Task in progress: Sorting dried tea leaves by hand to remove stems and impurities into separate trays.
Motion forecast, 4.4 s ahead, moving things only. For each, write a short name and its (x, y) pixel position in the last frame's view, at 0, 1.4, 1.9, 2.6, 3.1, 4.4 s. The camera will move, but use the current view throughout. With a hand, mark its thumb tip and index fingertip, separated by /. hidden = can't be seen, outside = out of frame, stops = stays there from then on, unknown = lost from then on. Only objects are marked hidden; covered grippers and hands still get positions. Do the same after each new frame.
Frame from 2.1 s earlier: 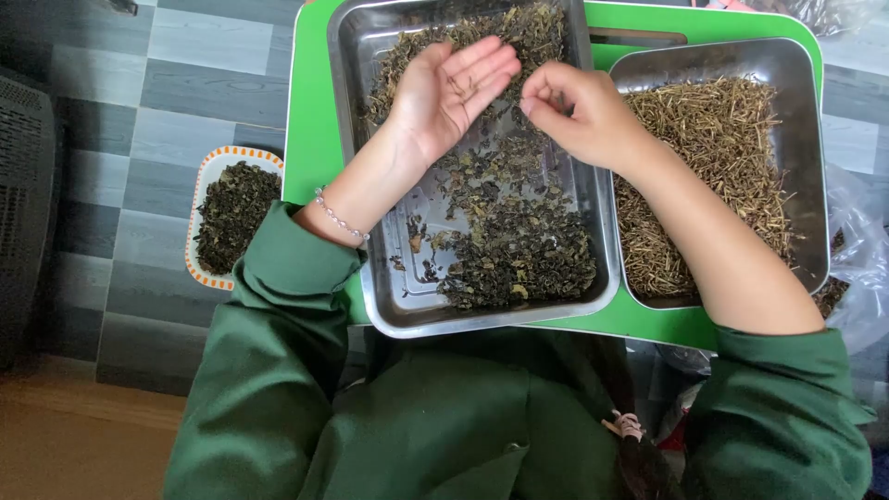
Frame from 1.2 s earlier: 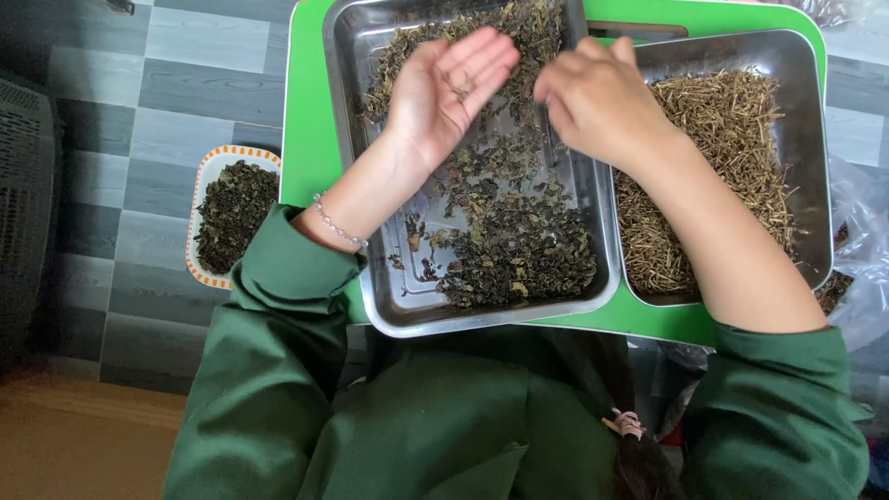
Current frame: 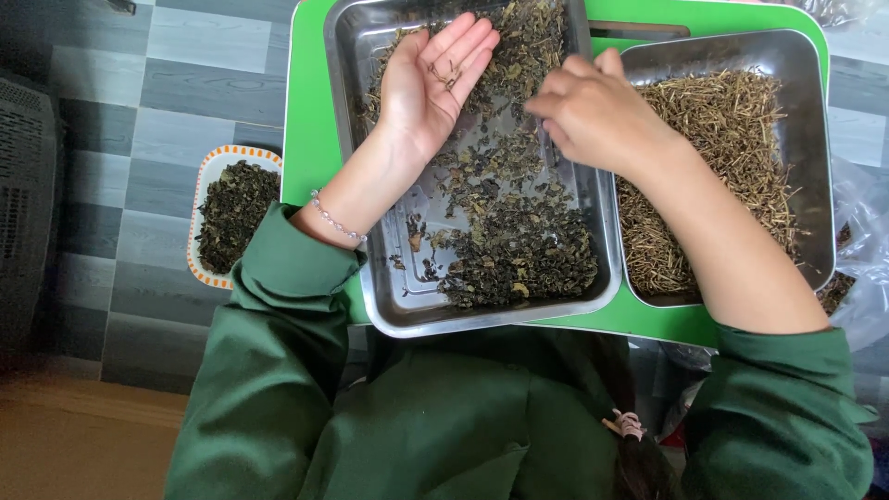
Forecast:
small bunch of tea stems: (444, 75) (485, 111) (454, 82) (452, 80) (449, 79) (435, 54)
left hand: (422, 30)/(473, 20) (482, 59)/(529, 69) (445, 38)/(493, 33) (440, 36)/(486, 28) (439, 28)/(481, 22) (415, 4)/outside
right hand: (550, 128)/(524, 107) (529, 95)/(533, 93) (527, 141)/(504, 119) (548, 142)/(506, 130) (492, 210)/(472, 190) (432, 203)/(417, 127)

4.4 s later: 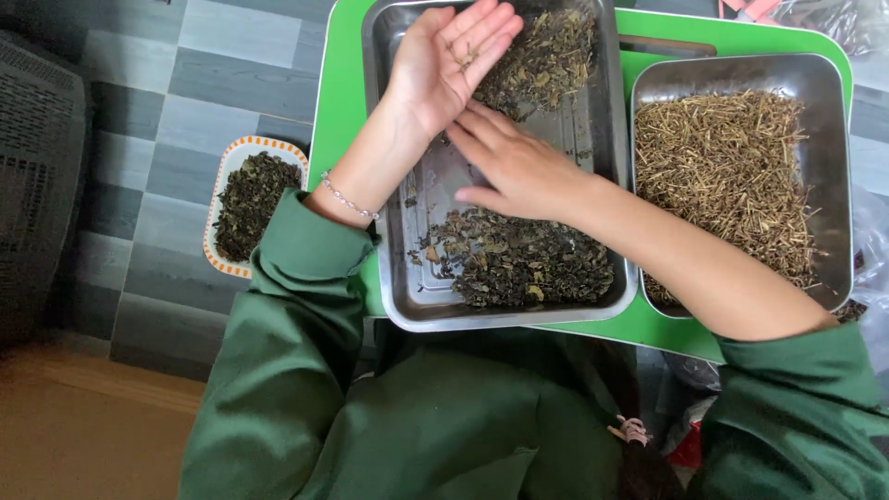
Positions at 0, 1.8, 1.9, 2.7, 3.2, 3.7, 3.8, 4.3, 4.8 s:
small bunch of tea stems: (465, 57) hidden (420, 21) (424, 28) stops
right hand: (454, 200)/(443, 126) (431, 169)/(412, 153) (423, 164)/(406, 145) (433, 140)/(429, 129) (431, 134)/(429, 130) (452, 119)/(453, 117) (454, 119)/(452, 111) (437, 112)/(437, 114) (436, 122)/(432, 124)

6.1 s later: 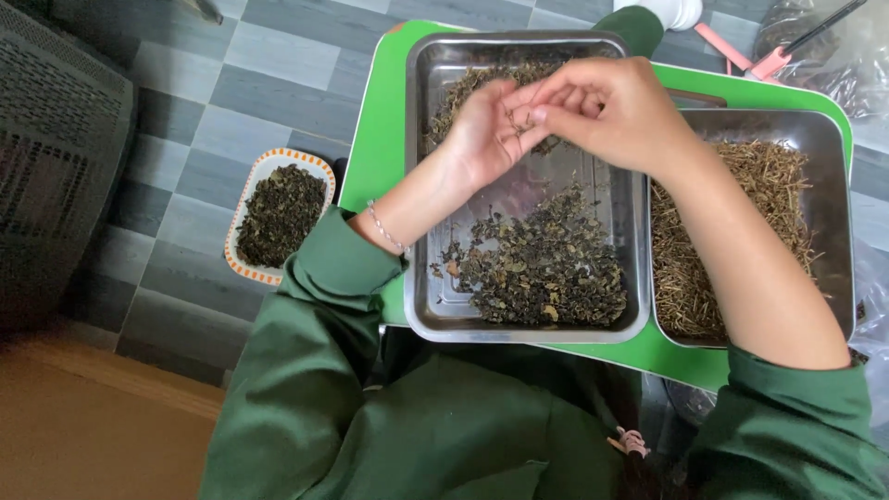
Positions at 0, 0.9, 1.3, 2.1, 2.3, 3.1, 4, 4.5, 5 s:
small bunch of tea stems: (517, 129) (459, 71) (456, 71) (455, 71) (454, 72) (511, 120) hidden hidden hidden
left hand: (512, 81)/(553, 83) (446, 43)/(482, 30) (445, 42)/(479, 31) (442, 42)/(478, 32) (441, 42)/(477, 32) (507, 72)/(552, 75) (805, 112)/(802, 140) (708, 115)/(730, 117) (497, 105)/(499, 97)
right hand: (537, 119)/(522, 109) (438, 170)/(442, 174) (437, 168)/(444, 164) (462, 169)/(450, 181) (465, 175)/(454, 179) (541, 109)/(526, 101) (839, 240)/(813, 250) (781, 256)/(792, 277) (653, 213)/(647, 209)

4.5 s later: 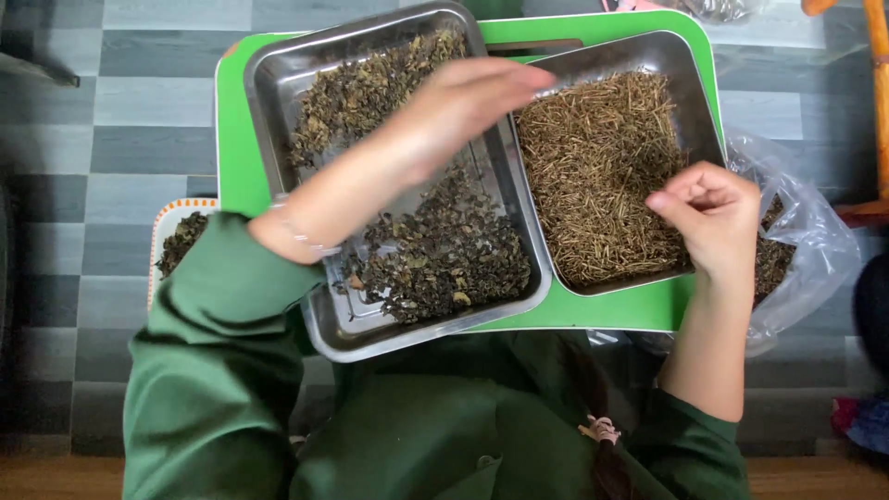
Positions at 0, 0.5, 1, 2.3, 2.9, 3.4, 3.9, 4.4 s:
left hand: (521, 73)/(549, 68) (349, 106)/(349, 97) (371, 113)/(357, 110) (372, 133)/(378, 113) (356, 119)/(385, 125) (377, 134)/(385, 139) (384, 146)/(384, 144) (383, 137)/(385, 133)
right hand: (652, 189)/(666, 207) (520, 180)/(515, 176) (414, 126)/(399, 109) (402, 171)/(385, 112) (408, 148)/(400, 115) (403, 135)/(409, 128) (407, 128)/(410, 124) (415, 141)/(414, 135)

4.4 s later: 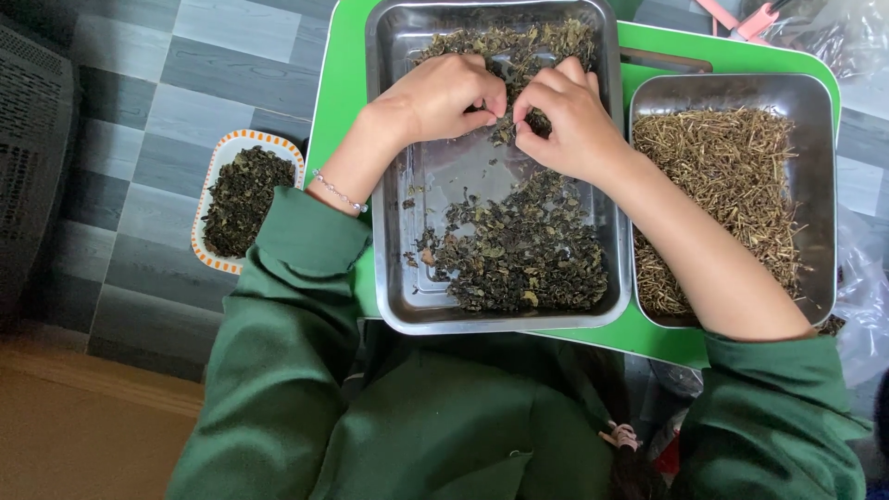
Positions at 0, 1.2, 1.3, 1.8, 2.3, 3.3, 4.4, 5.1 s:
small bunch of tea stems: hidden hidden hidden hidden (479, 58) (517, 100) (521, 104) (523, 105)
left hand: (490, 118)/(494, 115) (503, 103)/(506, 106) (501, 100)/(505, 103) (484, 58)/(499, 53) (474, 24)/(509, 26) (514, 59)/(553, 86) (528, 120)/(551, 80) (532, 123)/(553, 88)
right hand: (522, 130)/(523, 124) (511, 111)/(515, 111) (510, 115)/(511, 108) (534, 115)/(516, 107) (537, 148)/(534, 136) (530, 109)/(537, 82) (527, 108)/(528, 94) (534, 105)/(532, 103)

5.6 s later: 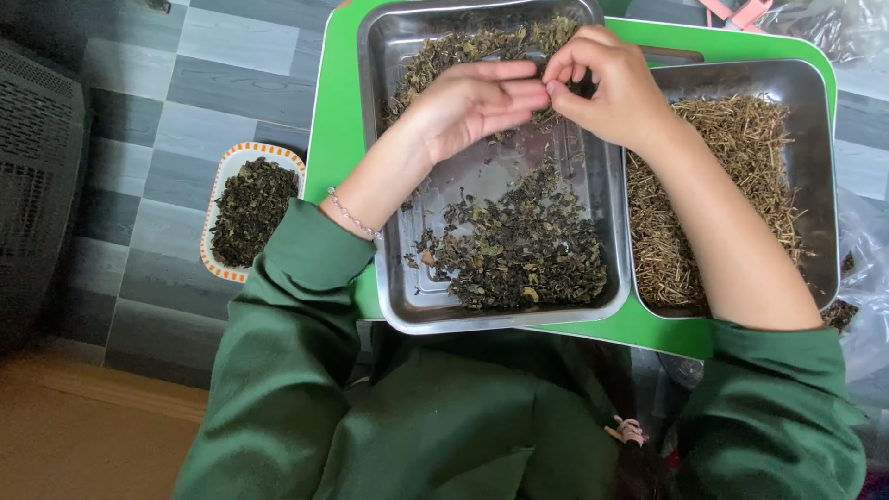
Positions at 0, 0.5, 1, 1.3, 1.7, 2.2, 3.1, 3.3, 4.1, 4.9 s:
small bunch of tea stems: (500, 92) (485, 81) (485, 84) (484, 85) (492, 95) (483, 86) (484, 85) (484, 86) (505, 103) (487, 84)
left hand: (510, 105)/(536, 71) (497, 65)/(518, 52) (497, 64)/(516, 53) (498, 65)/(516, 54) (508, 75)/(528, 72) (496, 62)/(517, 58) (492, 61)/(516, 57) (492, 62)/(516, 57) (495, 56)/(538, 84) (477, 50)/(518, 55)
right hand: (552, 86)/(548, 84) (553, 129)/(547, 122) (552, 126)/(547, 116) (551, 107)/(546, 105) (548, 92)/(543, 93) (547, 82)/(562, 81) (563, 101)/(556, 92) (549, 135)/(542, 123) (533, 86)/(525, 81) (547, 75)/(551, 80)

